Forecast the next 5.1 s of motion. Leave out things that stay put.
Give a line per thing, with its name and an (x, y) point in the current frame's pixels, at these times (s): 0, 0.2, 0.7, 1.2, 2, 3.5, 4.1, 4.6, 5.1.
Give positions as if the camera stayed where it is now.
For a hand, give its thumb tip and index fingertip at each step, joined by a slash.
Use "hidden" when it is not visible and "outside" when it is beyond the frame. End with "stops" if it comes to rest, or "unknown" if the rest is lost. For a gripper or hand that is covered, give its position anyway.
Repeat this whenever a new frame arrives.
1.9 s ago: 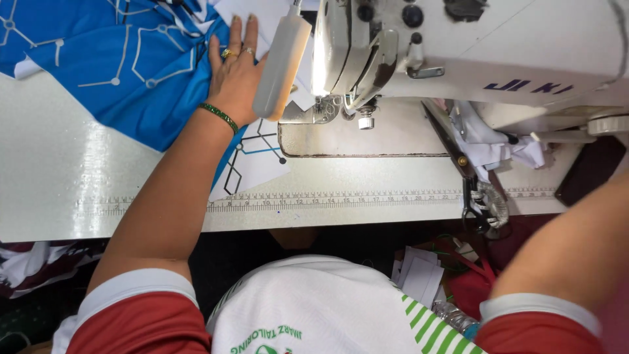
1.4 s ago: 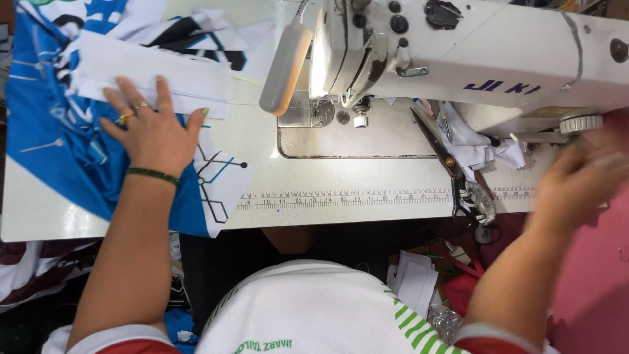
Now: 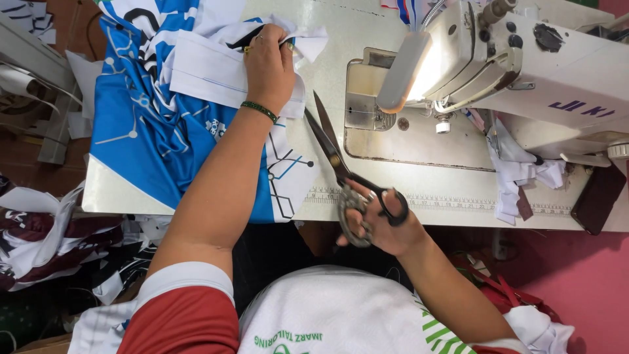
blue and white printed jersey panel with white placket: (182, 108) (183, 109) (234, 133) (257, 143) (286, 130) (291, 116) (284, 117) stops
large black tailor's scissors: (335, 160) (329, 145) (473, 201) (485, 161) (485, 161) (485, 161) (478, 158) (528, 209) (445, 234)
left hand: (284, 46)/(285, 39) (281, 49)/(283, 42) (366, 182)/(367, 168) (282, 35)/(280, 30) unknown
right hand: (391, 193)/(345, 183) (377, 182)/(340, 175) (483, 245)/(484, 218) (484, 207)/(479, 192) (403, 175)/(405, 155) (466, 179)/(479, 156) (497, 212)/(495, 172) (571, 274)/(564, 225) (497, 288)/(459, 253)

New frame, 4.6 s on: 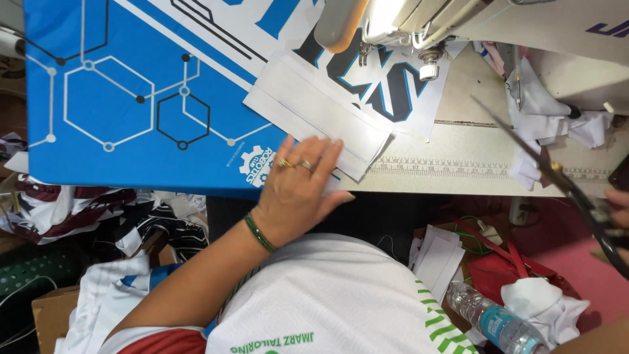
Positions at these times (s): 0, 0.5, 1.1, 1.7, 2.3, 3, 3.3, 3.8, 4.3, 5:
blue and white printed jersey panel with white placket: (204, 59) (204, 59) (204, 59) (204, 59) (201, 52) (188, 51) (186, 52) (185, 53) (180, 50) (178, 51)
large black tailor's scissors: (555, 170) (442, 199) (418, 190) (411, 185) (403, 181) (388, 166) (387, 166) (376, 153) (366, 149) (357, 141)
left hand: (353, 189)/(337, 139) (355, 187)/(351, 155) (354, 185)/(353, 154) (353, 185)/(351, 154) (319, 150)/(317, 131) (319, 152)/(317, 132) (317, 149)/(314, 128) (294, 129)/(285, 109) (292, 129)/(284, 108) (270, 108)/(280, 108)
right hand: (595, 248)/(598, 189) (492, 264)/(457, 221) (453, 248)/(432, 205) (441, 241)/(430, 202) (432, 233)/(421, 201) (417, 221)/(410, 185) (407, 220)/(409, 189) (395, 208)/(397, 173) (388, 202)/(387, 168) (384, 194)/(376, 162)

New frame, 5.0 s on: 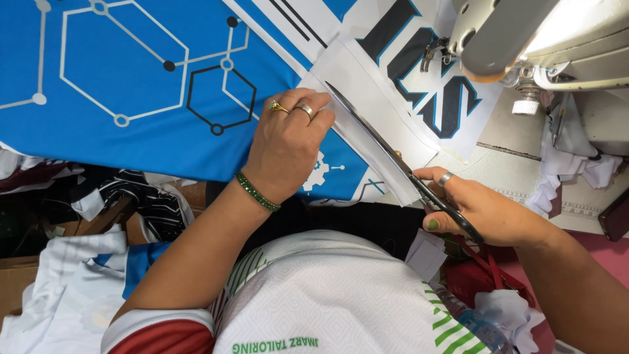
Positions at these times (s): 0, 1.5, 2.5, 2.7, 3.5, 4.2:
large black tailor's scissors: (395, 156) (378, 131) (376, 129) (376, 128) (372, 126) (372, 125)
right hand: (423, 221)/(410, 181) (409, 199)/(393, 152) (405, 194)/(394, 150) (408, 191)/(394, 150) (406, 192)/(388, 148) (405, 190)/(389, 147)

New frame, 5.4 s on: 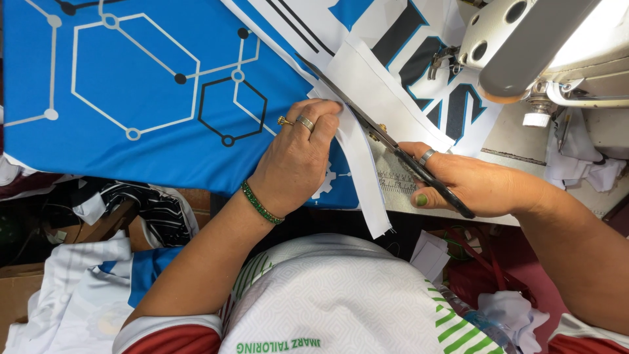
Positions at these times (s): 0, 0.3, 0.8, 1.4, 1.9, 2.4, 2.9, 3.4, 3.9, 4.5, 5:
blue and white printed jersey panel with white placket: (265, 47) (265, 47) (265, 51) (283, 49) (292, 58) (309, 55) (234, 68) (271, 85) (239, 81) (268, 90) (273, 91)
large black tailor's scissors: (379, 131) (378, 130) (376, 128) (561, 183) (555, 141) stops
left hand: (328, 128)/(341, 116) (329, 129)/(341, 117) (325, 129)/(340, 114) (363, 147)/(377, 140) (388, 169)/(410, 147) outside (354, 71)/(354, 16) (378, 138)/(389, 82) (375, 106)/(376, 93) (389, 99)/(396, 102) (397, 132)/(398, 130)
right hand: (412, 198)/(395, 151) (417, 197)/(396, 147) (414, 194)/(393, 148) (548, 238)/(567, 197) (500, 182)/(538, 152) (426, 133)/(456, 87) (442, 115)/(459, 77) (416, 155)/(427, 133) (415, 157)/(425, 134) (423, 159)/(459, 111) (421, 156)/(428, 134)

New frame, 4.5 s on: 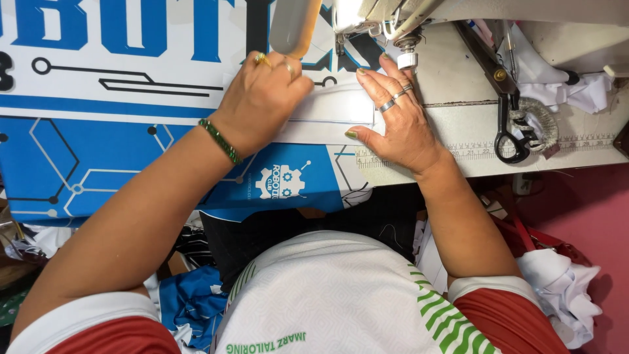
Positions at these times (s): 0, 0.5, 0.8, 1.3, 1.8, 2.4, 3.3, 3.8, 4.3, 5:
blue and white printed jersey panel with white placket: (172, 108) (174, 108) (171, 108) (143, 117) (160, 113) (166, 109) (191, 110) (174, 115) (169, 116) (161, 72)
left hand: (296, 85)/(303, 86) (304, 112)/(303, 110) (305, 115)/(303, 114) (250, 104)/(230, 70) (239, 101)/(230, 86) (300, 149)/(272, 101) (297, 145)/(267, 97) (267, 110)/(266, 98) (266, 102)/(262, 97) (122, 43)/(84, 3)
right hand: (347, 131)/(361, 75) (345, 128)/(348, 106) (346, 127)/(348, 107) (304, 147)/(293, 106) (302, 148)/(289, 111) (301, 150)/(294, 107) (322, 156)/(347, 103) (355, 129)/(365, 106) (329, 115)/(327, 99) (269, 106)/(267, 102)

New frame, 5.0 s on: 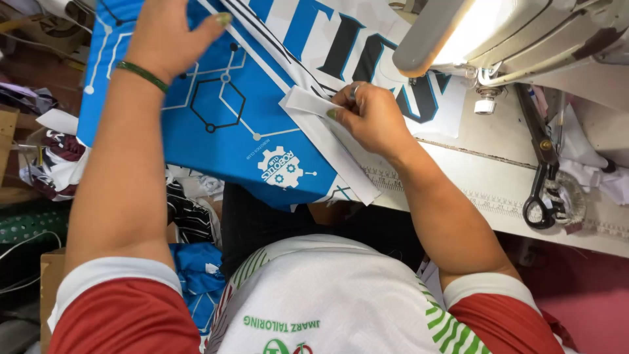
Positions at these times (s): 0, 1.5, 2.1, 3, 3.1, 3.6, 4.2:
blue and white printed jersey panel with white placket: (255, 54) (272, 76) (267, 87) (265, 86) (267, 85) (269, 100) (276, 100)
left hand: (235, 21)/outside (328, 148)/(323, 121) (317, 152)/(322, 155) (315, 168)/(330, 151) (318, 172)/(332, 154) (312, 162)/(313, 170) (314, 157)/(322, 159)
right hand: (334, 111)/(333, 107) (341, 165)/(336, 165) (340, 160)/(330, 156) (291, 195)/(285, 146) (277, 190)/(273, 138) (392, 154)/(389, 150) (419, 166)/(414, 161)

